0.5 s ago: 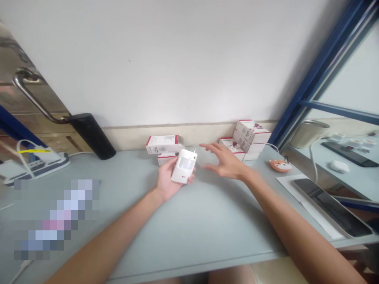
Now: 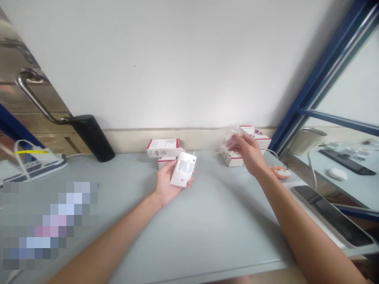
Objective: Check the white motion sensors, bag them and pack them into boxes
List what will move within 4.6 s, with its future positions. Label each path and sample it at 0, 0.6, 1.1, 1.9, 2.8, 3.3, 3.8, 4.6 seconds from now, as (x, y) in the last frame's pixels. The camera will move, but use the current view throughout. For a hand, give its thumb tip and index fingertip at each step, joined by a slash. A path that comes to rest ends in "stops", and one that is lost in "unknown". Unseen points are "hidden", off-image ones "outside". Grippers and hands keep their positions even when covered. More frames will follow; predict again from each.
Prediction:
white motion sensor: (184, 170) (189, 175) (189, 175) (191, 174) (196, 164) (195, 165) (187, 163) (180, 152)
clear plastic bag: (230, 140) (213, 148) (209, 152) (200, 158) (197, 158) (195, 161) (187, 162) (183, 154)
left hand: (179, 159)/(188, 162) (185, 163)/(195, 170) (185, 163)/(198, 171) (188, 163)/(196, 163) (194, 173)/(194, 166) (198, 176)/(193, 162) (193, 166)/(190, 160) (189, 160)/(183, 146)
right hand: (233, 136)/(230, 139) (227, 141)/(226, 141) (221, 144)/(220, 145) (198, 166)/(194, 163) (197, 172)/(194, 164) (196, 179)/(194, 172) (196, 178)/(197, 178) (207, 151)/(195, 158)

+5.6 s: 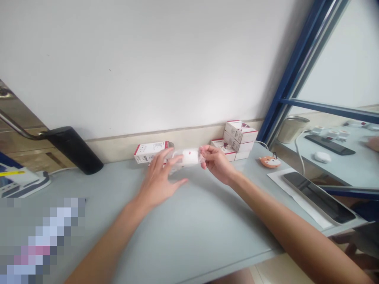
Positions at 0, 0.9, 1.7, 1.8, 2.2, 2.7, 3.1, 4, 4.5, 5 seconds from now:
white motion sensor: (186, 158) (178, 166) (178, 156) (176, 159) (172, 180) (187, 164) (193, 156) (192, 162) stops
clear plastic bag: (187, 158) (179, 165) (176, 156) (175, 159) (172, 176) (187, 162) (194, 154) (193, 160) stops
white and red cardboard box: (150, 151) (150, 151) (150, 151) (150, 151) (150, 151) (150, 151) (156, 158) (164, 172) (171, 173) (169, 172)
left hand: (184, 177)/(184, 160) (174, 158)/(175, 161) (170, 154)/(171, 161) (167, 153)/(170, 163) (174, 159)/(178, 166) (167, 161)/(167, 152) (163, 164)/(159, 149) (177, 174)/(182, 165) (183, 178)/(192, 166) (182, 177)/(187, 162)
right hand: (199, 154)/(202, 154) (193, 163)/(195, 167) (191, 158)/(193, 162) (189, 159)/(191, 164) (174, 193)/(180, 166) (185, 178)/(189, 149) (189, 169)/(197, 148) (186, 172)/(196, 159) (192, 177)/(195, 161) (188, 169)/(191, 157)

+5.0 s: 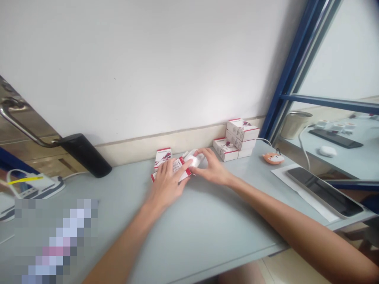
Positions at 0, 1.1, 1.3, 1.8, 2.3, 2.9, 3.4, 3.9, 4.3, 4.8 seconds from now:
white motion sensor: (195, 161) (180, 163) hidden hidden hidden hidden hidden hidden hidden hidden
clear plastic bag: (195, 159) (180, 162) hidden hidden hidden hidden hidden hidden hidden hidden
white and red cardboard box: (174, 171) (186, 169) (187, 169) (188, 181) (190, 182) (196, 177) (194, 180) (190, 180) stops
small white mounting bracket: hidden hidden hidden (188, 160) (193, 171) (190, 165) (190, 169) hidden hidden hidden
left hand: (186, 176)/(190, 161) (190, 172)/(174, 160) (190, 172)/(183, 163) (191, 179)/(190, 171) (191, 182)/(190, 176) (182, 175)/(187, 168) (187, 179)/(190, 164) (193, 181)/(199, 168) (187, 180)/(196, 168) (187, 174)/(179, 157)
right hand: (192, 168)/(194, 157) (223, 145)/(220, 144) (225, 147)/(222, 146) (198, 164)/(191, 161) (202, 168)/(195, 172) (214, 147)/(207, 146) (237, 149)/(229, 148) (215, 140)/(207, 137) (195, 162)/(201, 165) (198, 165)/(201, 168)

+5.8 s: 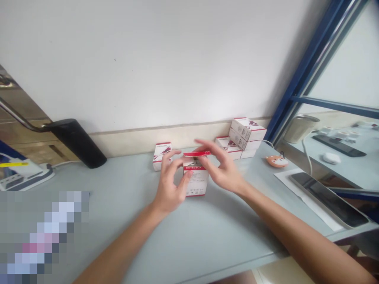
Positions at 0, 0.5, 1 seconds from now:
white and red cardboard box: (195, 177) (193, 176) (185, 164)
left hand: (191, 171)/(189, 159) (187, 170)/(189, 155) (172, 155)/(171, 152)
right hand: (199, 158)/(196, 139) (196, 165)/(190, 162) (190, 175)/(192, 144)

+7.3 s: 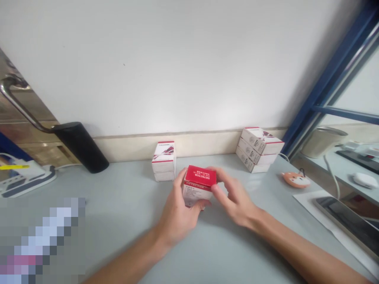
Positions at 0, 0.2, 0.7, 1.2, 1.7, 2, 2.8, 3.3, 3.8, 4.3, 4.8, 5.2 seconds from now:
white and red cardboard box: (198, 186) (209, 191) (207, 188) (210, 200) (204, 194) (200, 188) (198, 183) (194, 178) stops
small white mounting bracket: hidden hidden hidden hidden hidden hidden (214, 178) (217, 173) (219, 169) (217, 172) (223, 176) (219, 174)
left hand: (204, 199)/(185, 169) (205, 200)/(198, 174) (195, 193)/(204, 181) (201, 205)/(228, 206) (198, 195)/(211, 185) (202, 192)/(209, 182) (200, 191)/(194, 183) (192, 183)/(196, 179) stops
right hand: (210, 186)/(203, 172) (221, 176)/(210, 182) (220, 180)/(206, 175) (211, 175)/(207, 182) (225, 176)/(216, 173) (220, 186)/(217, 183) (217, 181)/(216, 175) (219, 169)/(218, 166) (212, 181)/(204, 177) (209, 185)/(203, 183) (215, 174)/(211, 174) (226, 168)/(224, 170)

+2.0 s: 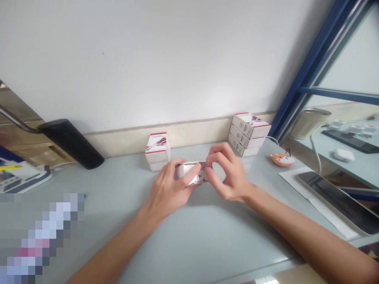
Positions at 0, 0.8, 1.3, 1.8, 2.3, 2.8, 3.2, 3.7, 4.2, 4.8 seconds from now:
white and red cardboard box: (191, 174) (189, 169) (184, 165) (181, 167) (183, 166) (183, 167) (184, 166) (191, 174) (193, 166) (187, 157)
small white mounting bracket: hidden (202, 163) (206, 159) (209, 156) (208, 158) (214, 162) (210, 161) stops
white motion sensor in clear wrapping: hidden hidden hidden hidden hidden hidden hidden hidden (205, 159) (233, 138)
left hand: (193, 177)/(198, 167) (191, 177)/(185, 170) (184, 170)/(186, 165) (185, 171)/(187, 163) (186, 172)/(189, 164) (186, 171)/(189, 163) (184, 171)/(188, 163) (190, 178)/(200, 173) (196, 175)/(198, 158) (182, 169)/(185, 159)
right hand: (208, 169)/(205, 167) (205, 165)/(204, 160) (211, 156)/(209, 153) (203, 167)/(195, 164) (200, 171)/(195, 169) (206, 160)/(203, 161) (217, 155)/(216, 157) (200, 162)/(197, 165) (212, 151)/(213, 156) (255, 127)/(250, 132)

